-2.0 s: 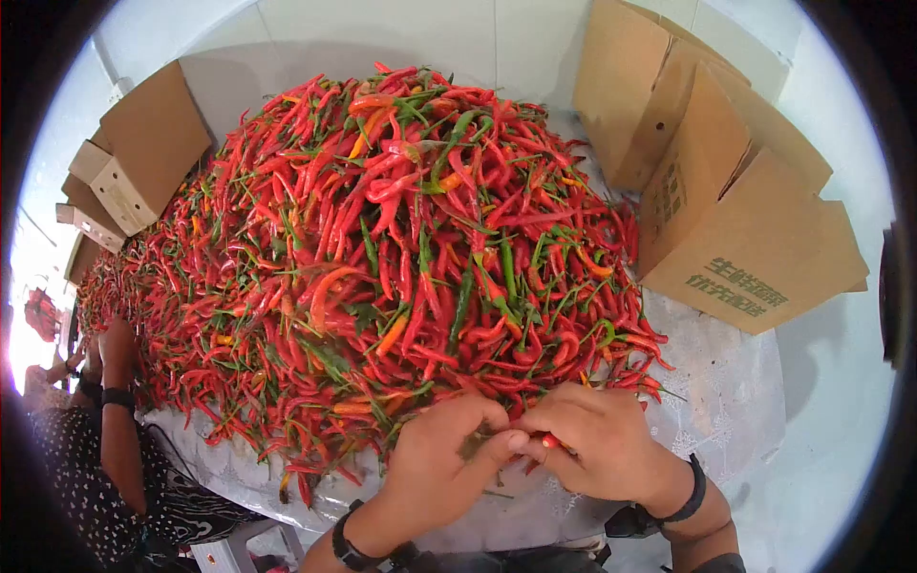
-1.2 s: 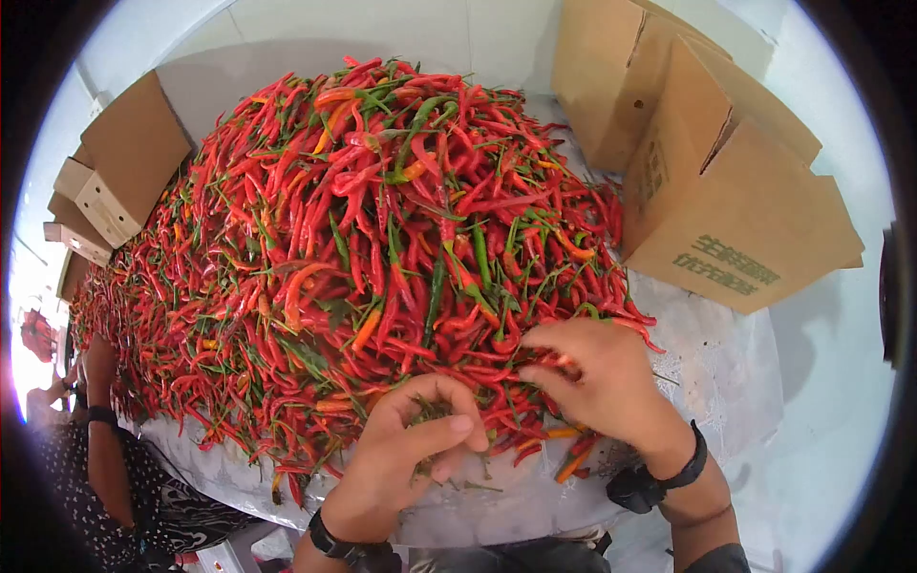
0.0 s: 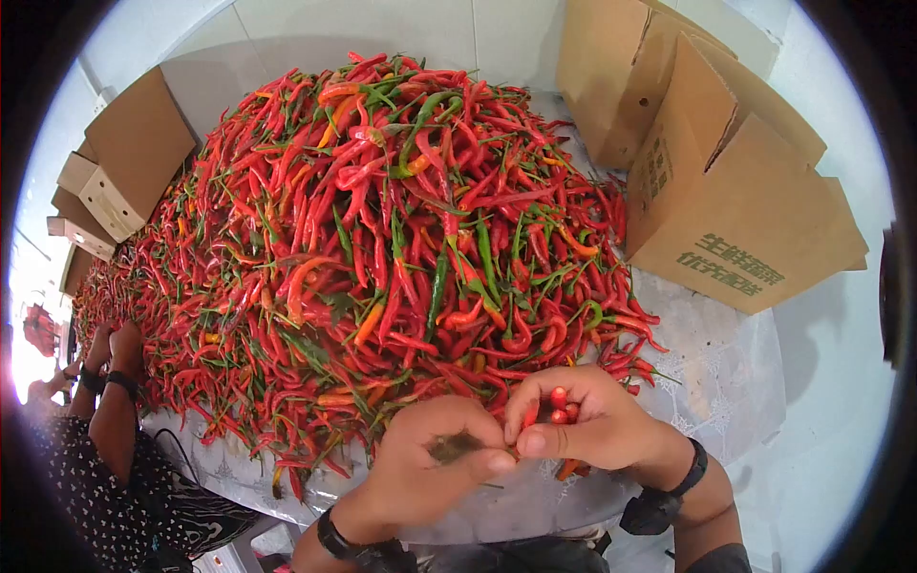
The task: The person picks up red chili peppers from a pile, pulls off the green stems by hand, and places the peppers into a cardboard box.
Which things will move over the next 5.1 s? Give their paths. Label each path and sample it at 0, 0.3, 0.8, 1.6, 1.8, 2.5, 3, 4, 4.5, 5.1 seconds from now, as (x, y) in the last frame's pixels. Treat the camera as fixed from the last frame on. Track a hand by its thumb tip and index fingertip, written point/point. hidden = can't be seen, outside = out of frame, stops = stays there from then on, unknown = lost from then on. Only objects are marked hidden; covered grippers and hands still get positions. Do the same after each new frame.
bunch of green chili stems: (453, 447) (419, 433) (428, 425) (441, 435) (441, 436) (436, 416) (446, 432) (402, 421) (425, 415) (452, 446)
handful of red chili peppers: (555, 408) (616, 349) (571, 364) (549, 417) (543, 432) (550, 361) (551, 420) (598, 337) (546, 384) (551, 415)
left hand: (509, 461)/(500, 450) (446, 408)/(452, 416) (462, 396)/(467, 391) (493, 422)/(480, 415) (490, 427)/(474, 421) (471, 400)/(477, 394) (492, 427)/(479, 414) (408, 392)/(419, 393) (474, 404)/(470, 393) (508, 436)/(486, 433)
right hand: (515, 443)/(509, 432) (589, 341)/(573, 350) (564, 360)/(555, 340) (506, 421)/(505, 429) (499, 446)/(506, 434) (521, 363)/(540, 346) (511, 442)/(520, 411) (572, 356)/(569, 345) (523, 395)/(533, 370) (509, 441)/(511, 421)

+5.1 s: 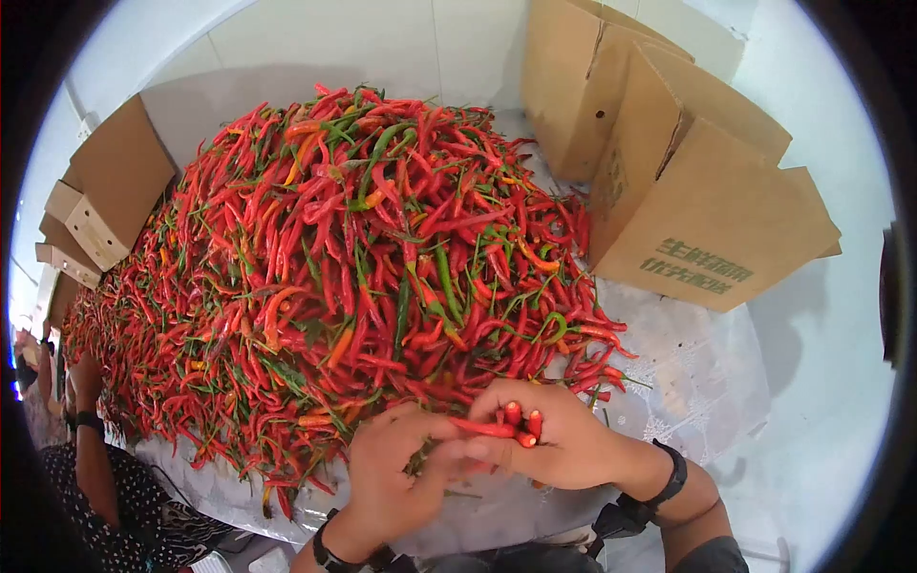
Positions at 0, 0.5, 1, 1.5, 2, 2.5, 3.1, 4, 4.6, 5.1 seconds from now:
bunch of green chili stems: (420, 457) (385, 455) (393, 463) (416, 466) (425, 447) (419, 453) (416, 457) (436, 461) (386, 441) (395, 431)
handful of red chili peppers: (512, 424) (838, 251) hidden hidden hidden hidden hidden hidden hidden hidden
small handful of red chili peppers: hidden hidden hidden hidden (506, 435) (504, 414) (509, 430) (515, 452) (578, 345) (568, 343)
left hand: (471, 446)/(451, 444) (369, 398)/(399, 435) (395, 406)/(409, 434) (428, 406)/(433, 438) (467, 437)/(462, 418) (464, 464)/(467, 455) (418, 399)/(434, 429) (480, 460)/(469, 451) (381, 411)/(404, 426) (429, 433)/(428, 425)
right hand: (472, 450)/(474, 431) (828, 211)/(823, 197) (752, 168)/(742, 157) (514, 339)/(512, 318) (486, 439)/(487, 419) (493, 440)/(483, 447) (492, 345)/(508, 328) (483, 479)/(494, 453) (581, 305)/(571, 311) (541, 353)/(545, 337)

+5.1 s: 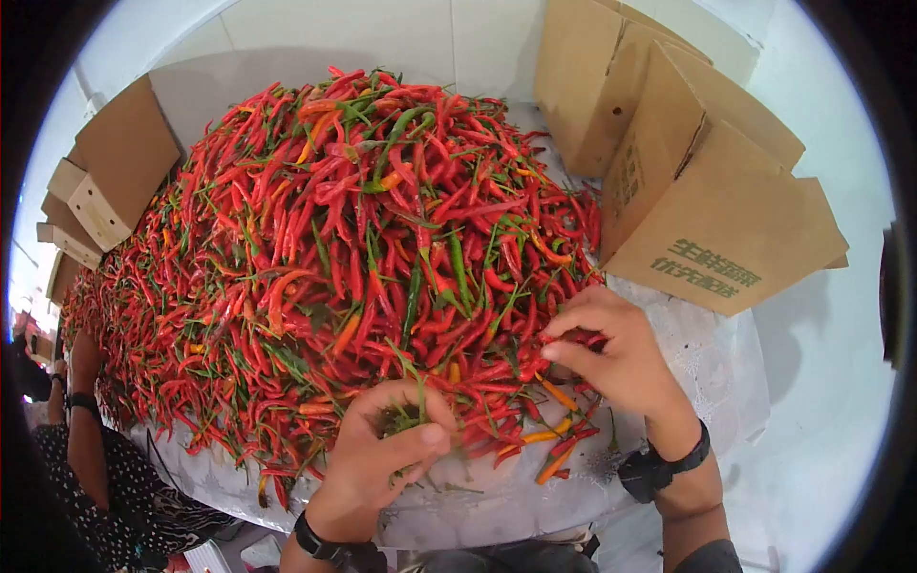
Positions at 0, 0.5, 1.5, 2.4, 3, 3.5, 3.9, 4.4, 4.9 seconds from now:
bunch of green chili stems: (404, 423) (431, 427) (430, 448) (395, 411) (431, 436) (407, 413) (431, 426) (471, 443) (444, 442)
small handful of red chili peppers: (580, 338) (535, 412) (795, 328) hidden hidden hidden hidden hidden hidden
handful of red chili peppers: hidden hidden hidden hidden hidden hidden (544, 326) (527, 429) (528, 439)
left hand: (440, 427)/(438, 417) (476, 431)/(471, 421) (440, 420)/(451, 424) (428, 403)/(430, 404) (479, 432)/(463, 421) (446, 420)/(448, 425) (467, 431)/(474, 423) (495, 451)/(479, 416) (477, 451)/(476, 459)
right hand: (553, 347)/(557, 331) (525, 409)/(516, 393) (740, 334)/(723, 302) (498, 370)/(502, 350) (491, 433)/(487, 422) (502, 381)/(495, 374) (523, 329)/(529, 310) (494, 439)/(501, 417) (498, 467)/(501, 450)

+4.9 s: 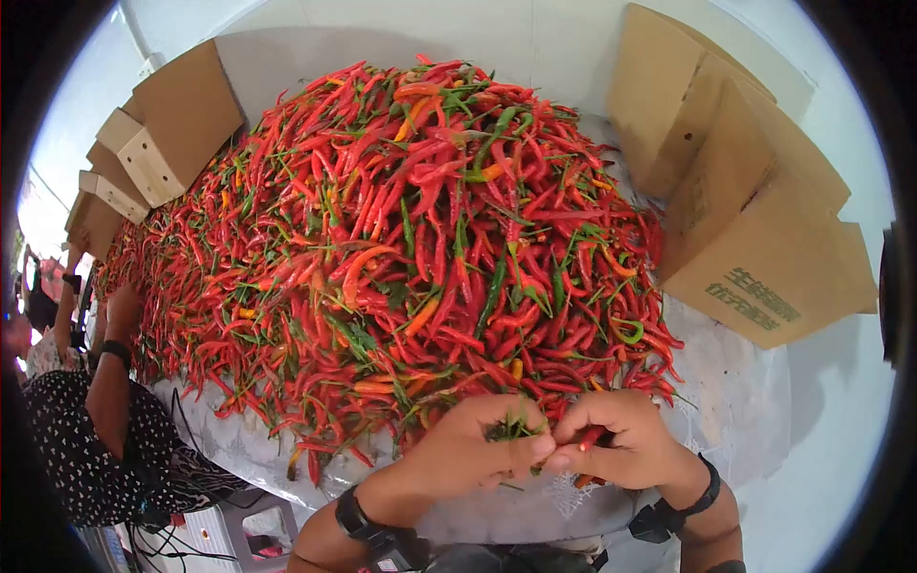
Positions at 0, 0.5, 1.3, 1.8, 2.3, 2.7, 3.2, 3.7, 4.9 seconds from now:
bunch of green chili stems: (512, 433) (456, 410) (452, 416) (439, 413) (437, 412) (508, 428) (502, 431) (477, 398) (487, 420)
handful of red chili peppers: (590, 437) (624, 354) (596, 386) (608, 384) (622, 381) (594, 432) (578, 438) (625, 342) (593, 416)
left hand: (544, 443)/(538, 452) (455, 389)/(487, 386) (459, 381)/(478, 398) (445, 379)/(462, 395) (453, 380)/(462, 395) (566, 444)/(559, 420) (549, 436)/(537, 429) (510, 403)/(511, 403) (542, 420)/(523, 403)
right hand: (558, 461)/(563, 445) (600, 364)/(603, 350) (587, 394)/(587, 378) (581, 388)/(564, 364) (593, 372)/(589, 360) (564, 441)/(581, 425) (548, 457)/(557, 438) (591, 336)/(581, 335) (576, 423)/(568, 395)

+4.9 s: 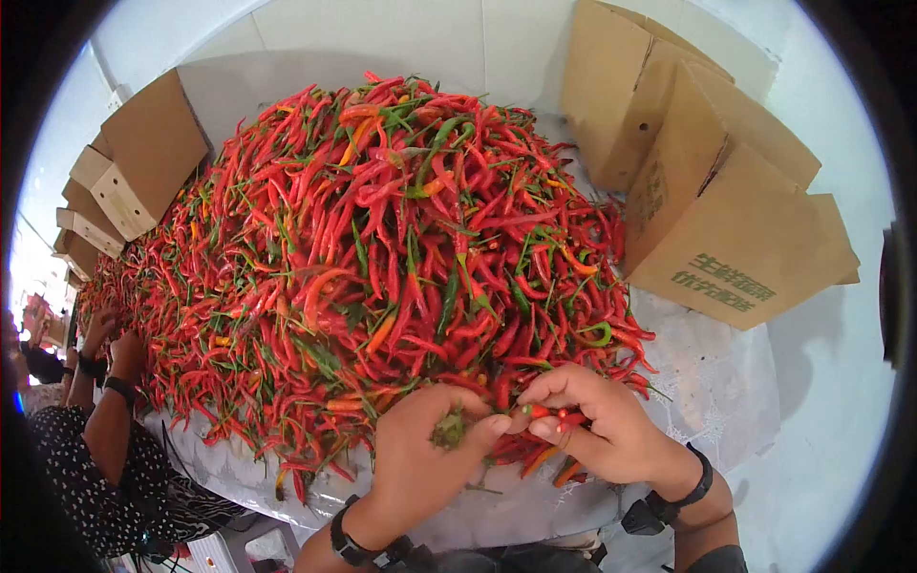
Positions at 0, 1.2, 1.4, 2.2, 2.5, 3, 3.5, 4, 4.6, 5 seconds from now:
bunch of green chili stems: (450, 428) (414, 420) (423, 418) (454, 428) (453, 436) (455, 422) (424, 431) (431, 437) (478, 434) (459, 414)
handful of red chili peppers: (555, 418) (588, 368) (579, 384) (537, 450) (529, 451) (537, 447) (579, 316) (551, 297) (552, 444) (540, 431)
left hand: (504, 425)/(484, 409) (453, 418)/(461, 428) (463, 403)/(475, 414) (505, 431)/(494, 417) (499, 432)/(493, 433) (494, 427)/(496, 428) (433, 405)/(448, 407) (435, 398)/(441, 396) (514, 443)/(502, 447) (488, 413)/(490, 423)
right hand: (538, 426)/(527, 399) (570, 376)/(565, 364) (538, 412)/(511, 394) (519, 444)/(518, 417) (517, 457)/(520, 427) (519, 458)/(519, 421) (583, 283)/(562, 304) (532, 307)/(542, 285) (517, 461)/(530, 438) (509, 452)/(512, 426)

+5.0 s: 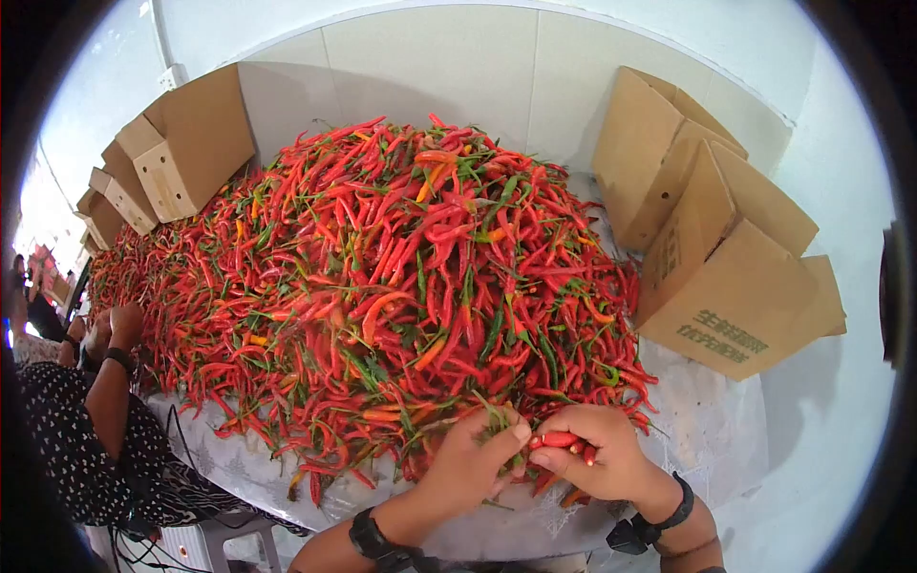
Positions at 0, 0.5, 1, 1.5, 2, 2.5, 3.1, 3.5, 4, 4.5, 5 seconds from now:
bunch of green chili stems: (497, 427) (462, 440) (450, 449) (460, 445) (459, 443) (462, 427) (481, 428) (481, 428) (483, 424) (484, 424) (496, 436)
handful of red chili peppers: (566, 444) (806, 307) hidden hidden hidden hidden hidden hidden hidden hidden hidden
red chili pepper: hidden hidden hidden hidden hidden hidden hidden hidden (643, 376) (677, 372) (618, 419)
clump of red, green and orange chilies: (489, 206) (489, 206) (489, 206) (508, 227) (530, 252) (573, 352) hidden hidden hidden hidden hidden
left hand: (524, 427)/(522, 437) (458, 415)/(482, 428) (460, 409)/(470, 432) (474, 425)/(483, 429) (474, 422)/(484, 428) (483, 419)/(490, 423) (510, 421)/(514, 426) (516, 421)/(509, 427) (516, 421)/(513, 423) (516, 422)/(511, 425) (536, 441)/(526, 439)
right hand: (538, 460)/(542, 439) (799, 289)/(791, 282) (794, 175)/(791, 173) (432, 259)/(412, 171) (547, 323)/(543, 257) (628, 371)/(630, 354) (592, 396)/(590, 378) (636, 366)/(639, 354) (639, 377)/(634, 361) (659, 368)/(668, 365) (628, 394)/(628, 369)

